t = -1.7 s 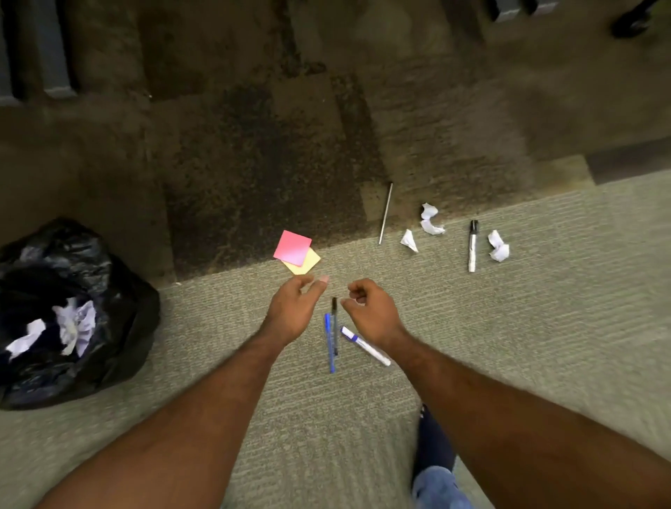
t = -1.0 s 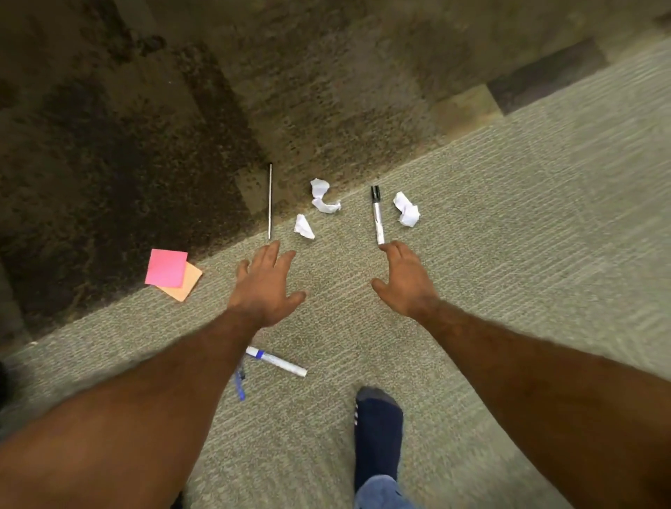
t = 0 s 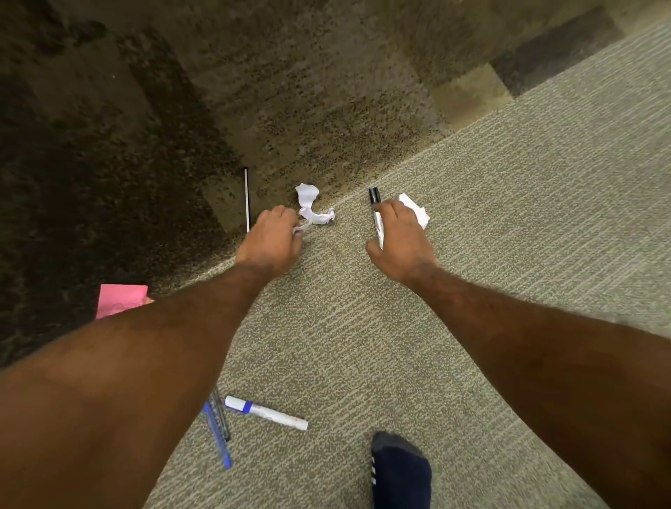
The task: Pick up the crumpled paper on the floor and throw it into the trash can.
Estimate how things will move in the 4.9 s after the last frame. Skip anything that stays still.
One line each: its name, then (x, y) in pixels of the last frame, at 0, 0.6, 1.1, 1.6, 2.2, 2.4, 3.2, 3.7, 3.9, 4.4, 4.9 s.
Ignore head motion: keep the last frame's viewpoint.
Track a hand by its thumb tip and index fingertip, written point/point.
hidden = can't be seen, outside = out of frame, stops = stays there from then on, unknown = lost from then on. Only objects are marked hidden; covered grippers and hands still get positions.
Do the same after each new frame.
small crumpled white paper: (299, 228) (266, 213) (287, 214) (323, 221) (315, 229) (310, 235) (249, 336) (71, 368) outside outside outside
curled crumpled white paper: (310, 207) (305, 201) (319, 219) (328, 222) (315, 227) (308, 233) (247, 333) (55, 377) outside outside outside
crumpled white paper: (415, 212) (415, 212) (415, 212) (415, 212) (404, 207) (404, 225) (283, 330) (39, 398) outside outside outside
left hand: (300, 228)/(296, 224) (260, 215)/(256, 198) (281, 222)/(287, 201) (326, 195)/(341, 205) (313, 204)/(324, 213) (304, 207)/(318, 220) (206, 305)/(245, 315) outside outside unknown
right hand: (368, 238)/(376, 201) (307, 226)/(296, 187) (313, 216)/(315, 197) (305, 228)/(315, 205) (398, 238)/(390, 206) (404, 241)/(396, 223) (244, 352)/(234, 329) outside outside outside outside

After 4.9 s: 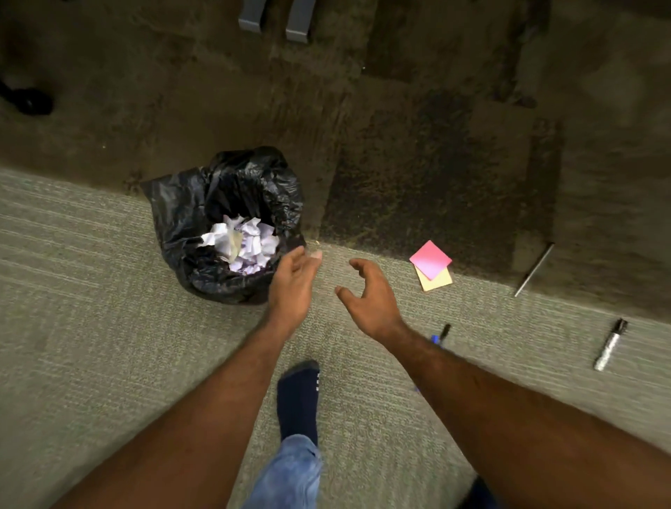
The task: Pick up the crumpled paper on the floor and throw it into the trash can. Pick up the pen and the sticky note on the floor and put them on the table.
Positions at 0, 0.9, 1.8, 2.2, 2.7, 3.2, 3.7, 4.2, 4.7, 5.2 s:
white marker with blue band: (458, 384) (458, 384) (441, 351) (407, 323) (395, 320) (398, 317) (421, 307) (407, 284) (395, 269) (392, 280)
blue and black ballpoint pens: (438, 339) (438, 339) (438, 339) (438, 339) (426, 357) (429, 346) (430, 310) (415, 286) (402, 272) (399, 283)
left hand: (318, 253)/(308, 249) (448, 348)/(439, 309) (455, 330)/(455, 338) (425, 309)/(423, 312) (411, 306)/(410, 309) (415, 302)/(415, 306) (439, 294)/(446, 297) (424, 275)/(427, 275) (410, 260)/(413, 257) (407, 270)/(410, 271)
right hand: (336, 286)/(351, 259) (484, 386)/(494, 362) (444, 347)/(452, 347) (444, 350)/(447, 350) (425, 352)/(434, 356) (428, 342)/(431, 349) (432, 305)/(430, 306) (439, 295)/(443, 296) (424, 270)/(457, 257) (425, 285)/(455, 271)

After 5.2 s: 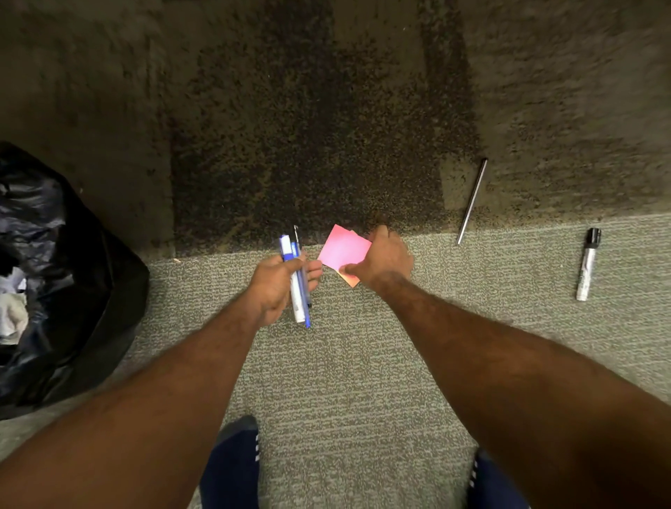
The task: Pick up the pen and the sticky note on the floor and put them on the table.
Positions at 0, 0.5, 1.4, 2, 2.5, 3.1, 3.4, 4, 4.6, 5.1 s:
white marker with blue band: (292, 278) (318, 289) (355, 288) hidden hidden hidden hidden hidden hidden hidden
blue and black ballpoint pens: (303, 278) (327, 287) (375, 291) hidden hidden hidden hidden hidden hidden hidden
pink and yellow sticky notes: (345, 252) (351, 256) (434, 245) hidden hidden hidden hidden hidden hidden hidden
left hand: (304, 259)/(311, 258) (327, 271)/(333, 271) (377, 266)/(377, 257) unknown
right hand: (341, 268)/(375, 236) (353, 262)/(382, 250) (428, 271)/(430, 248) unknown

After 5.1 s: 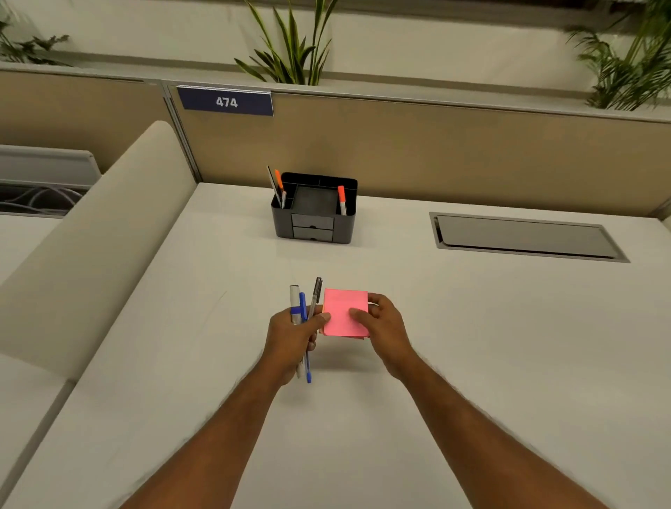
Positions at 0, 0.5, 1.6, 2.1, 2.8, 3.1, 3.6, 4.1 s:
white marker with blue band: (297, 331) (293, 290) (287, 253) (286, 250) (282, 247) (278, 246) (274, 249) (272, 249)
blue and black ballpoint pens: (308, 331) (304, 298) (299, 269) (300, 263) (298, 257) (306, 224) (298, 165) (295, 161)
pink and yellow sticky notes: (346, 313) (337, 282) (338, 172) (334, 185) stops
left hand: (326, 313)/(321, 310) (318, 281)/(314, 280) (301, 255)/(310, 249) (301, 250)/(309, 244) (304, 243)/(310, 239) (298, 240)/(306, 240) (292, 244)/(302, 242) (290, 244)/(298, 242)
right hand: (351, 308)/(359, 296) (337, 264)/(334, 265) (338, 161)/(336, 161) (341, 158)/(341, 157) (296, 231)/(293, 234) (308, 204)/(305, 202) (300, 146)/(301, 144) (294, 141)/(296, 138)

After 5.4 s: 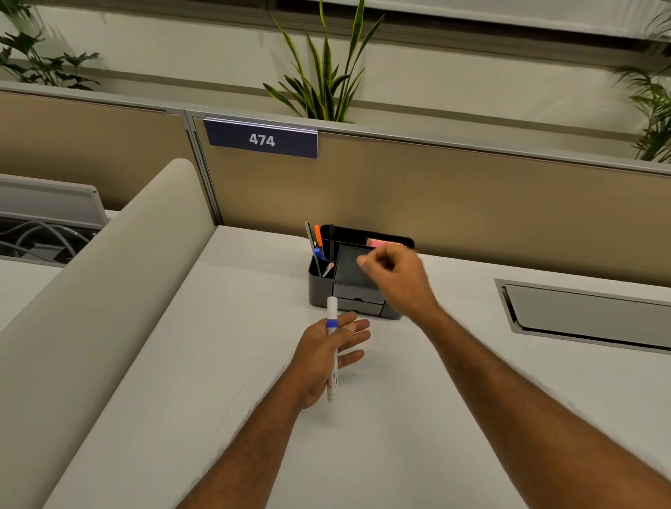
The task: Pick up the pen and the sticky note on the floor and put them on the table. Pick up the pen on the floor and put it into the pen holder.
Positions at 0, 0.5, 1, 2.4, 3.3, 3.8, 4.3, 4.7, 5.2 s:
white marker with blue band: (332, 348) (396, 289) (416, 258) (408, 273) (408, 273) hidden hidden hidden hidden
left hand: (350, 324)/(356, 316) (379, 319)/(361, 301) (334, 315)/(312, 297) outside unknown
right hand: (361, 257)/(364, 265) (393, 264)/(397, 269) (412, 241)/(420, 247) outside unknown

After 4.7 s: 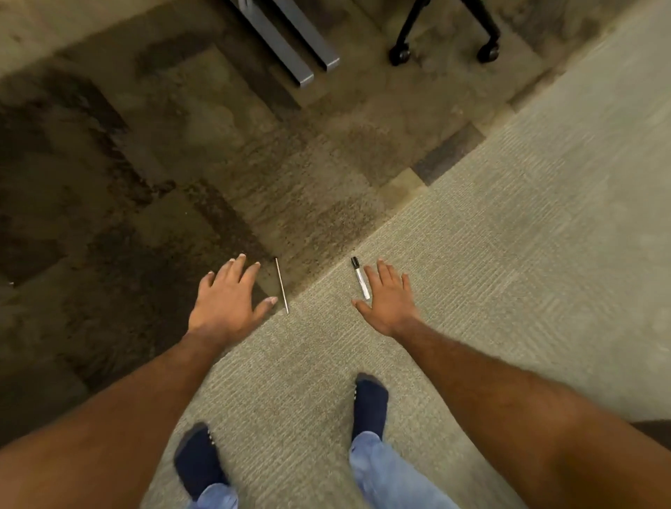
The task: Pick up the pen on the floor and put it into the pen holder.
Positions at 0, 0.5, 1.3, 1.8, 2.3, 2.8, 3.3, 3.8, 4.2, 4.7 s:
white marker with black cap: (361, 278) (361, 278) (336, 272) (285, 278) (246, 285) (238, 284) (223, 286) (47, 244) hidden hidden
thin silver and black pencil: (282, 284) (282, 284) (282, 284) (280, 281) (279, 278) (279, 287) (276, 261) (126, 238) outside hidden
left hand: (275, 295)/(256, 261) (288, 302)/(275, 280) (308, 279)/(298, 268) (285, 270)/(286, 265) (247, 277)/(248, 272) (240, 275)/(242, 270) (227, 275)/(228, 267) (114, 231)/(126, 219) outside unknown
right hand: (352, 296)/(369, 262) (339, 295)/(354, 272) (326, 297)/(339, 271) (282, 300)/(285, 275) (277, 293)/(283, 274) (279, 284)/(282, 271) (278, 269)/(282, 264) (114, 242)/(115, 245) outside unknown

